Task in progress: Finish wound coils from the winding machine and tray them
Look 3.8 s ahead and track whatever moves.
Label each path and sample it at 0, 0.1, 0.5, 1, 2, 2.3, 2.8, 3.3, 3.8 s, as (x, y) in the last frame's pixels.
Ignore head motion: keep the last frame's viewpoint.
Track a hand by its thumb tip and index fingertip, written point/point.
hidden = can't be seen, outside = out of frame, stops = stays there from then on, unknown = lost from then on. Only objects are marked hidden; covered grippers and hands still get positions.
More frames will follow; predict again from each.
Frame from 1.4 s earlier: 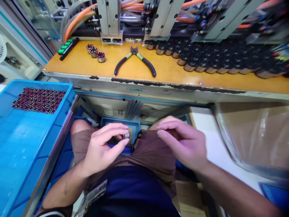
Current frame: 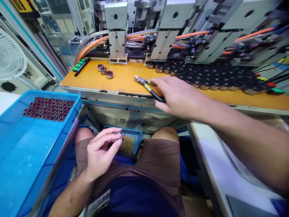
wound coil with metal ring: (120, 136) (121, 137) (123, 139) (126, 141) (126, 142) (127, 143) (127, 145) stops
cutting pliers with black and green handles: (148, 86) (148, 89) (146, 160) (144, 159) (144, 155) (150, 161) (146, 163) (144, 161) (144, 162)
left hand: (121, 141)/(123, 138) (122, 141)/(125, 138) (124, 144)/(126, 140) (127, 147)/(130, 142) (127, 148)/(130, 144) (126, 151)/(120, 144) (125, 152)/(120, 147) stops
right hand: (153, 100)/(150, 84) (158, 109)/(152, 90) (149, 173)/(139, 151) (150, 175)/(138, 149) (149, 173)/(139, 151) (156, 183)/(146, 154) (158, 190)/(145, 156) (152, 185)/(142, 154) (152, 186)/(140, 156)

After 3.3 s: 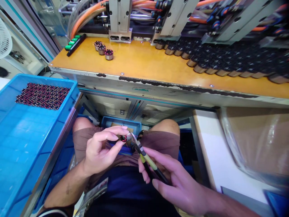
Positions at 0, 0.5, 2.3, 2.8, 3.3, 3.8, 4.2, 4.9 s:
wound coil with metal ring: (125, 139) (124, 139) (20, 121) (24, 115) (18, 110) (11, 105) stops
cutting pliers with black and green handles: (142, 154) (142, 154) hidden hidden (133, 61) (135, 54) (135, 54) (138, 46)
wound coil with metal ring: (102, 49) (102, 49) (102, 49) (102, 49) (102, 49) (102, 49) (83, 54) (62, 59)
left hand: (123, 143)/(118, 140) (123, 145)/(117, 140) (24, 118)/(23, 118) (23, 116)/(18, 113) (18, 99)/(4, 93) (93, 60)/(94, 50) (92, 58)/(87, 56) (73, 63)/(59, 55)

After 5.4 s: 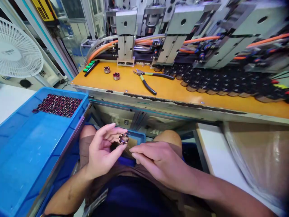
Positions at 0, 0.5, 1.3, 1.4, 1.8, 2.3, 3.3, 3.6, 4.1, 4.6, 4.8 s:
wound coil with metal ring: (123, 139) (128, 143) (133, 147) (133, 147) (133, 152) (138, 157) (137, 159) stops
left hand: (125, 146)/(115, 126) (131, 151)/(124, 128) (132, 155)/(132, 137) (132, 155)/(135, 143) (133, 161)/(134, 145) (139, 168)/(142, 153) (135, 169)/(137, 154) (137, 171)/(141, 152) (137, 176)/(140, 155) (135, 172)/(141, 159) (136, 172)/(141, 155)
right hand: (133, 153)/(130, 156) (138, 171)/(135, 156) (141, 147)/(143, 153) (139, 150)/(143, 151) (142, 148)/(147, 155) (139, 161)/(135, 151) (143, 154)/(147, 164) (145, 158)/(147, 164) (152, 167)/(150, 168) (144, 167)/(141, 163) (146, 162)/(142, 161)

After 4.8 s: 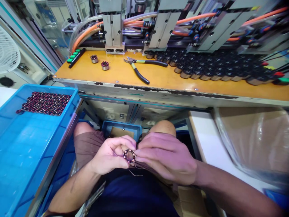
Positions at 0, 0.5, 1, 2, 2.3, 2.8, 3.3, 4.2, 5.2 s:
wound coil with metal ring: (129, 156) (132, 149) (130, 159) (135, 157) (126, 149) (130, 141) (136, 144) (130, 139) (141, 136)
left hand: (130, 169)/(134, 151) (131, 158)/(133, 145) (122, 170)/(123, 154) (128, 160)/(135, 154) (126, 167)/(117, 149) (131, 151)/(129, 141) (122, 134)/(137, 139) (131, 148)/(126, 131) (123, 138)/(120, 128)
right hand: (140, 157)/(135, 157) (141, 151)/(139, 154) (142, 155)/(139, 159) unknown

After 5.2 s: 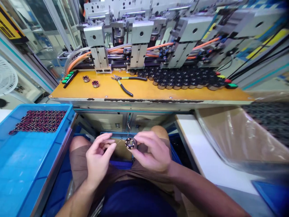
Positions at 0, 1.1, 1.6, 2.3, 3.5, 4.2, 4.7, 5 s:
cutting pliers with black and green handles: (122, 81) (122, 81) (122, 81) (121, 85) (127, 158) (130, 156) (128, 162) (126, 160)
wound coil with metal ring: (131, 143) (125, 151) (121, 156) (96, 147) (109, 144) (107, 145) (109, 149) (110, 150)
left hand: (117, 147)/(113, 138) (127, 156)/(128, 148) (123, 163)/(127, 154) (101, 154)/(100, 150) (111, 151)/(112, 146) (109, 153)/(108, 150) (110, 158)/(99, 152) (111, 160)/(102, 152)
right hand: (130, 146)/(133, 142) (139, 155)/(135, 155) (127, 154)/(129, 160) (118, 96)/(123, 87) (137, 179)/(120, 153) (137, 176)/(124, 153) (143, 185)/(124, 157) (140, 182)/(122, 155)

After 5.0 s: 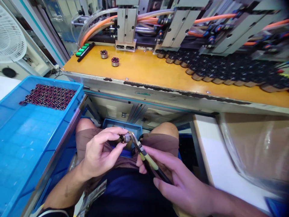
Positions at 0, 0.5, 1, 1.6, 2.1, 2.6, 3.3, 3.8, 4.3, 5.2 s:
cutting pliers with black and green handles: (142, 151) (142, 151) (144, 150) (147, 64) (144, 67) (143, 69) (140, 61) (148, 58) stops
wound coil with metal ring: (125, 138) (125, 138) (125, 139) (82, 147) (18, 122) (17, 112) (22, 103) stops
wound coil with metal ring: (115, 61) (115, 61) (115, 61) (115, 61) (115, 61) (115, 61) (108, 60) (125, 127) (125, 131) (136, 138)
left hand: (122, 147)/(118, 139) (123, 147)/(119, 138) (122, 147)/(121, 137) (81, 145)/(83, 139) (22, 113)/(23, 113) (23, 107)/(18, 107) (115, 65)/(107, 48) (127, 135)/(116, 109) (125, 139)/(115, 116) (133, 146)/(131, 122)
right hand: (153, 176)/(138, 145) (151, 176)/(137, 146) (148, 170)/(137, 161) (150, 75)/(148, 61) unknown

